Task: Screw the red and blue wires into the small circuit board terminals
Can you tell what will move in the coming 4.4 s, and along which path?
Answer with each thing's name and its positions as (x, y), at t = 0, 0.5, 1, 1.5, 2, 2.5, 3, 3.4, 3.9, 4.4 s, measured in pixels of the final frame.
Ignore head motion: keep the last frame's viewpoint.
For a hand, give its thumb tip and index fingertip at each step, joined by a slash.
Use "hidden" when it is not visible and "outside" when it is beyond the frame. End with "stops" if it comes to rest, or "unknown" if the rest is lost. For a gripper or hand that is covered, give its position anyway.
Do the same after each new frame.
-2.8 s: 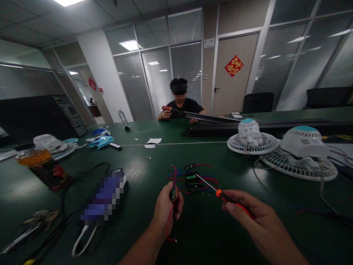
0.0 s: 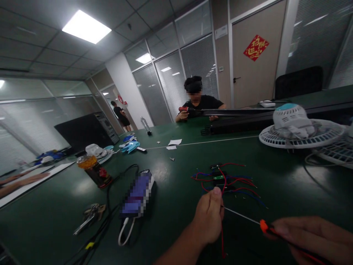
small circuit board with red and blue wires: (222, 206) (233, 217) (232, 220) (233, 222) (225, 218) (230, 221) stops
left hand: (180, 185)/(187, 211) (180, 183)/(185, 206) (180, 184)/(185, 207) (182, 183)/(186, 206) (173, 185)/(181, 206) (180, 183)/(184, 207) (175, 185)/(182, 207) (177, 186)/(184, 207) stops

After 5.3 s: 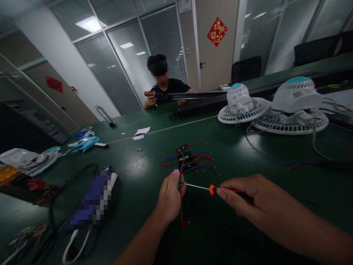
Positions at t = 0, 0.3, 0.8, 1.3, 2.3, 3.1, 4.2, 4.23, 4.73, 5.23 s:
right hand: (180, 189)/(197, 212) (180, 188)/(196, 211) (180, 189)/(192, 210) (179, 189)/(188, 209) (181, 195)/(198, 221) (178, 196)/(185, 211) (178, 196)/(190, 217) stops

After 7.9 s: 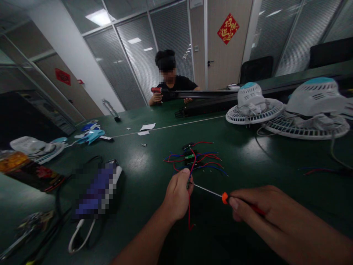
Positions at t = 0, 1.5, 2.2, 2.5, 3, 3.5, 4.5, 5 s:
right hand: (191, 199)/(208, 226) (192, 201)/(195, 219) (191, 202)/(189, 213) (190, 202)/(188, 211) (189, 202)/(188, 211) (191, 201)/(195, 217) (190, 200)/(198, 222) (191, 201)/(192, 215)

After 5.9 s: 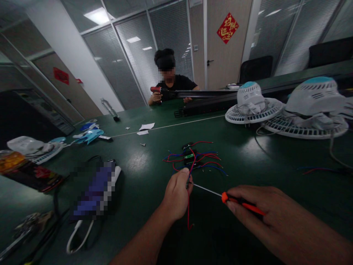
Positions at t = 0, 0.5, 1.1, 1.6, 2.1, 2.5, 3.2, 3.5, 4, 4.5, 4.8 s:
right hand: (190, 201)/(190, 211) (191, 202)/(187, 208) (190, 199)/(208, 232) (190, 199)/(205, 225) (187, 201)/(199, 224) (190, 200)/(197, 221) (191, 201)/(187, 207) (192, 201)/(187, 208) (192, 201)/(187, 206) (191, 202)/(187, 206) (188, 201)/(198, 223)

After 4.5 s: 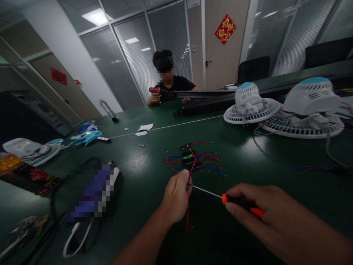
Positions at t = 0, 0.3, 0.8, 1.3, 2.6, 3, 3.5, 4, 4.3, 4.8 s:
right hand: (190, 202)/(186, 206) (187, 201)/(197, 223) (187, 200)/(204, 228) (187, 201)/(201, 224) (188, 201)/(196, 222) (188, 201)/(194, 220) (189, 201)/(190, 215) stops

